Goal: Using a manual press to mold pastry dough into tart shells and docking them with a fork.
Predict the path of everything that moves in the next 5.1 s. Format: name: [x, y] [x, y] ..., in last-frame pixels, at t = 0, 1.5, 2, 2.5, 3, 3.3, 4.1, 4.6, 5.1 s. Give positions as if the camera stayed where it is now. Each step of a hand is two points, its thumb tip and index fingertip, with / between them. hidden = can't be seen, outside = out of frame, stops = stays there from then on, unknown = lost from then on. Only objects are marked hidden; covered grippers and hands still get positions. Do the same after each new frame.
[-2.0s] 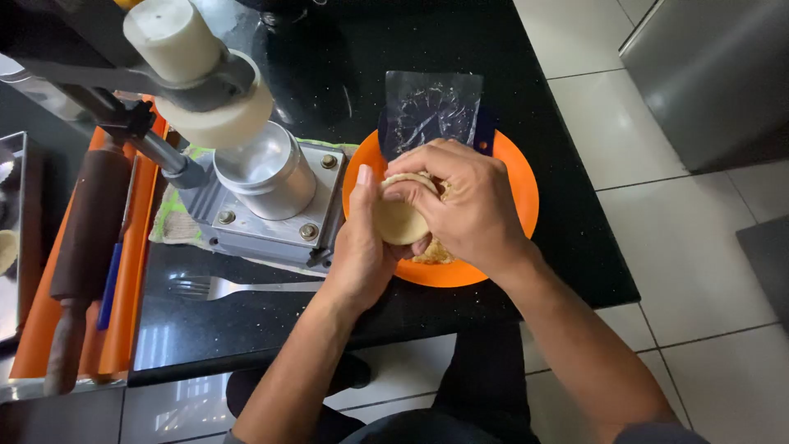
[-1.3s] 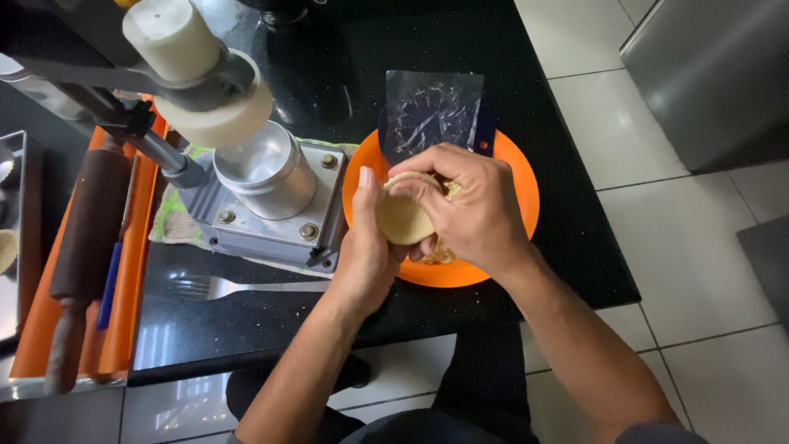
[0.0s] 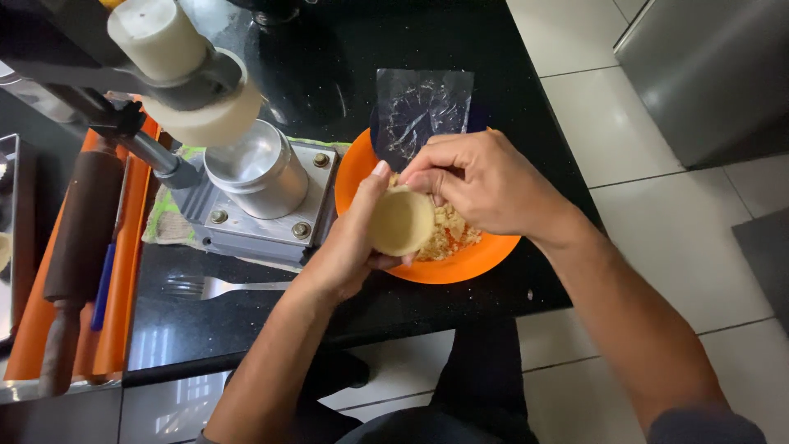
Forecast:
small fluted tart mold lined with dough: [401, 222] [399, 216] [387, 200] [394, 208] [381, 205] [385, 211] [394, 222] [377, 209] [362, 193]
left hand: [378, 168]/[417, 211] [360, 166]/[421, 196] [344, 182]/[390, 170] [352, 178]/[409, 186] [337, 172]/[406, 184] [350, 171]/[407, 196] [370, 179]/[404, 201] [341, 180]/[393, 185] [324, 170]/[384, 160]
right hand: [413, 178]/[406, 178] [384, 200]/[390, 174] [376, 179]/[384, 159] [385, 185]/[391, 177] [414, 183]/[404, 185] [412, 178]/[400, 181] [401, 181]/[399, 186] [411, 172]/[410, 177] [417, 166]/[419, 155]

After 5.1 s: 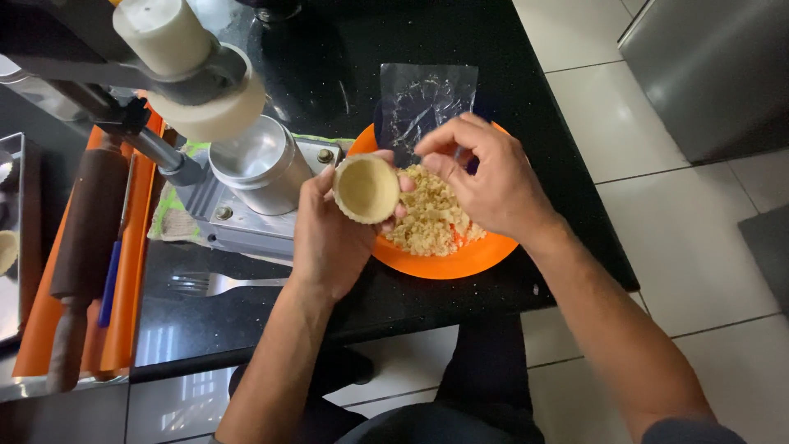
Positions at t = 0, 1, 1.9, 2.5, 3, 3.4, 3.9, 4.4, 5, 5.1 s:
small fluted tart mold lined with dough: [366, 189] [391, 209] [391, 203] [392, 204] [396, 211] [397, 215] [397, 211] [395, 211] [396, 225] [398, 225]
left hand: [329, 165]/[388, 155] [362, 166]/[405, 188] [356, 165]/[411, 191] [353, 166]/[407, 186] [359, 166]/[413, 198] [352, 170]/[417, 197] [354, 172]/[417, 195] [350, 164]/[416, 194] [358, 162]/[415, 212] [361, 163]/[418, 213]
right hand: [422, 162]/[424, 151] [387, 177]/[386, 167] [386, 175]/[390, 164] [387, 173]/[385, 157] [392, 181]/[392, 168] [386, 191]/[389, 177] [384, 185]/[390, 182] [404, 183]/[395, 180] [402, 189]/[399, 183] [403, 183]/[401, 187]

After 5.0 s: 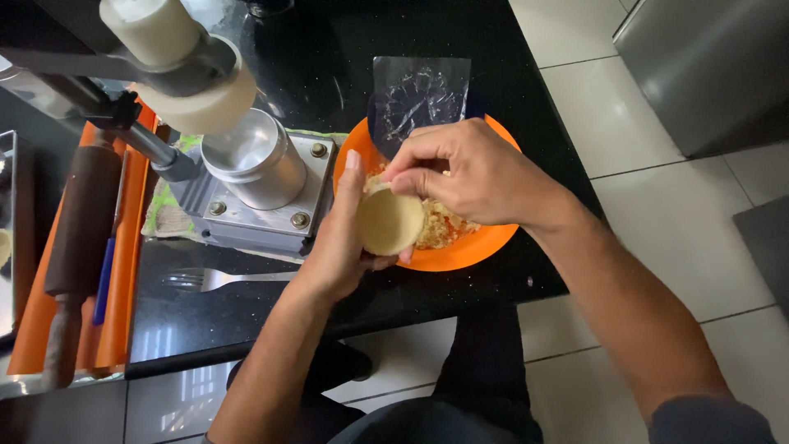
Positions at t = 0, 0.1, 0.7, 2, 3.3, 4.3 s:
small fluted tart mold lined with dough: [390, 221] [392, 221] [372, 189] [383, 195] [393, 192] [391, 200]
left hand: [350, 158]/[409, 208] [353, 160]/[412, 209] [336, 161]/[398, 167] [338, 170]/[391, 171] [352, 155]/[408, 165] [354, 152]/[416, 188]
right hand: [394, 185]/[392, 179] [395, 178]/[394, 182] [425, 159]/[424, 157] [367, 175]/[379, 160] [380, 163]/[388, 158] [410, 160]/[405, 168]

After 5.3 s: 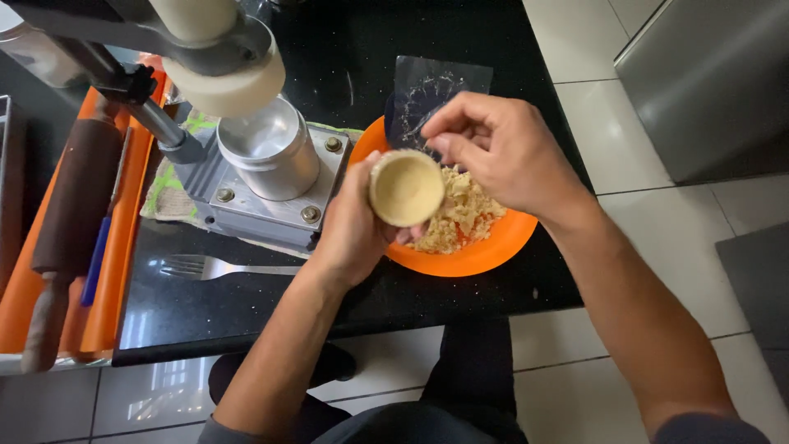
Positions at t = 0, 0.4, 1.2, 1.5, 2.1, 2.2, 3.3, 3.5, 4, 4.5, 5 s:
small fluted tart mold lined with dough: [407, 187] [381, 169] [378, 163] [376, 165] [377, 173] [389, 179] [405, 183] [400, 198] [397, 190] [393, 185] [405, 193]
left hand: [369, 150]/[424, 170] [334, 137]/[398, 151] [332, 144]/[399, 142] [335, 141]/[396, 131] [321, 132]/[409, 145] [332, 131]/[425, 156] [363, 159]/[414, 168] [363, 151]/[421, 187] [354, 156]/[412, 178] [343, 165]/[391, 153] [364, 155]/[424, 186]
right hand: [434, 139]/[430, 135] [442, 153]/[441, 152] [433, 147]/[432, 155] [438, 150]/[440, 153] [447, 158]/[447, 151] [443, 146]/[452, 128] [400, 157]/[399, 139] [402, 172]/[409, 158] [392, 165]/[402, 149] [396, 160]/[394, 131] [399, 166]/[411, 147]

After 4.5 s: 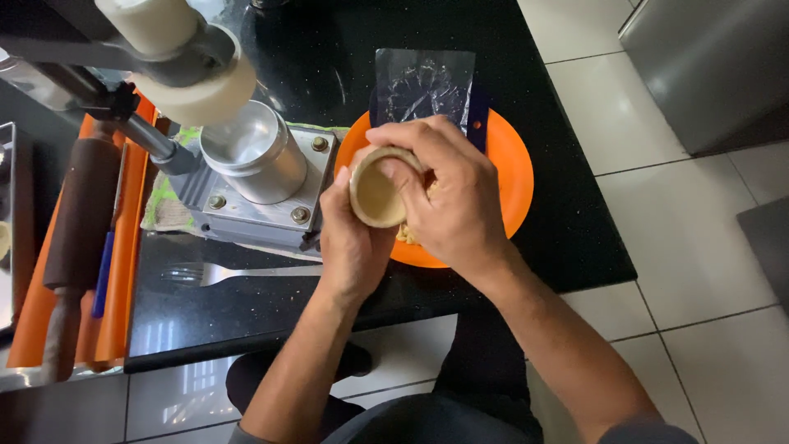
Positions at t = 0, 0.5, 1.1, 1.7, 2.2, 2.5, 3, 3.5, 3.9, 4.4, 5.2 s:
small fluted tart mold lined with dough: [383, 187] [395, 195] [400, 205] [397, 203] [387, 196] [390, 203] [393, 211] [406, 217] [363, 172] [396, 180] [386, 176]
left hand: [334, 169]/[382, 154] [353, 158]/[417, 186] [350, 164]/[415, 177] [346, 168]/[410, 174] [332, 156]/[412, 175] [339, 156]/[411, 175] [353, 154]/[415, 198] [371, 163]/[422, 199] [307, 147]/[386, 140] [364, 161]/[408, 160] [340, 150]/[405, 135]
right hand: [383, 162]/[377, 134] [386, 168]/[396, 149] [387, 178]/[392, 169] [387, 175]/[395, 165] [417, 178]/[411, 176] [410, 175]/[400, 177] [404, 172]/[403, 172] [406, 161]/[405, 170] [438, 153]/[431, 150] [366, 200]/[377, 152] [372, 241]/[355, 195]

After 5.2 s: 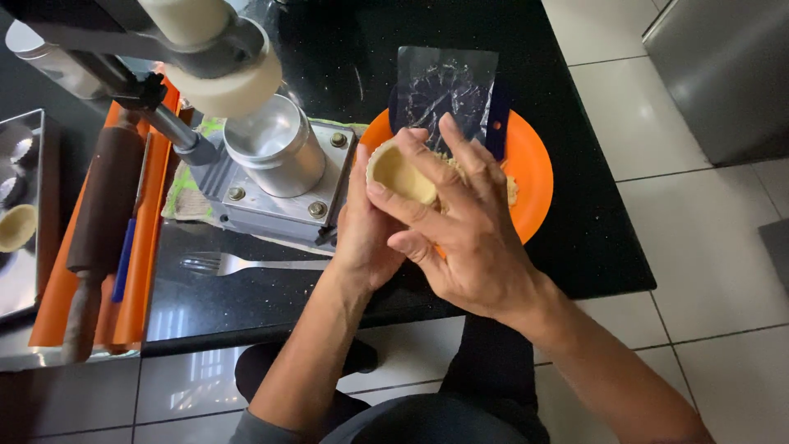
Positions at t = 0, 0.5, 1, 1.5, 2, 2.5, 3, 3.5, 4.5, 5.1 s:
small fluted tart mold lined with dough: [402, 175] [401, 181] [411, 180] [408, 193] [410, 193] [422, 210] [416, 217] [415, 210] [403, 193] [393, 211]
left hand: [357, 148]/[422, 135] [358, 146]/[423, 150] [368, 156]/[421, 155] [368, 159]/[425, 165] [374, 157]/[441, 160] [388, 162]/[441, 199] [381, 160]/[434, 205] [384, 164]/[434, 198] [358, 174]/[408, 174] [362, 167]/[400, 194]
right hand: [388, 238]/[371, 192] [396, 243]/[373, 207] [401, 250]/[387, 172] [428, 236]/[393, 217] [415, 200]/[437, 139] [410, 182]/[420, 168] [410, 184]/[410, 169] [412, 181]/[414, 166] [423, 173]/[405, 137] [431, 197]/[423, 192]

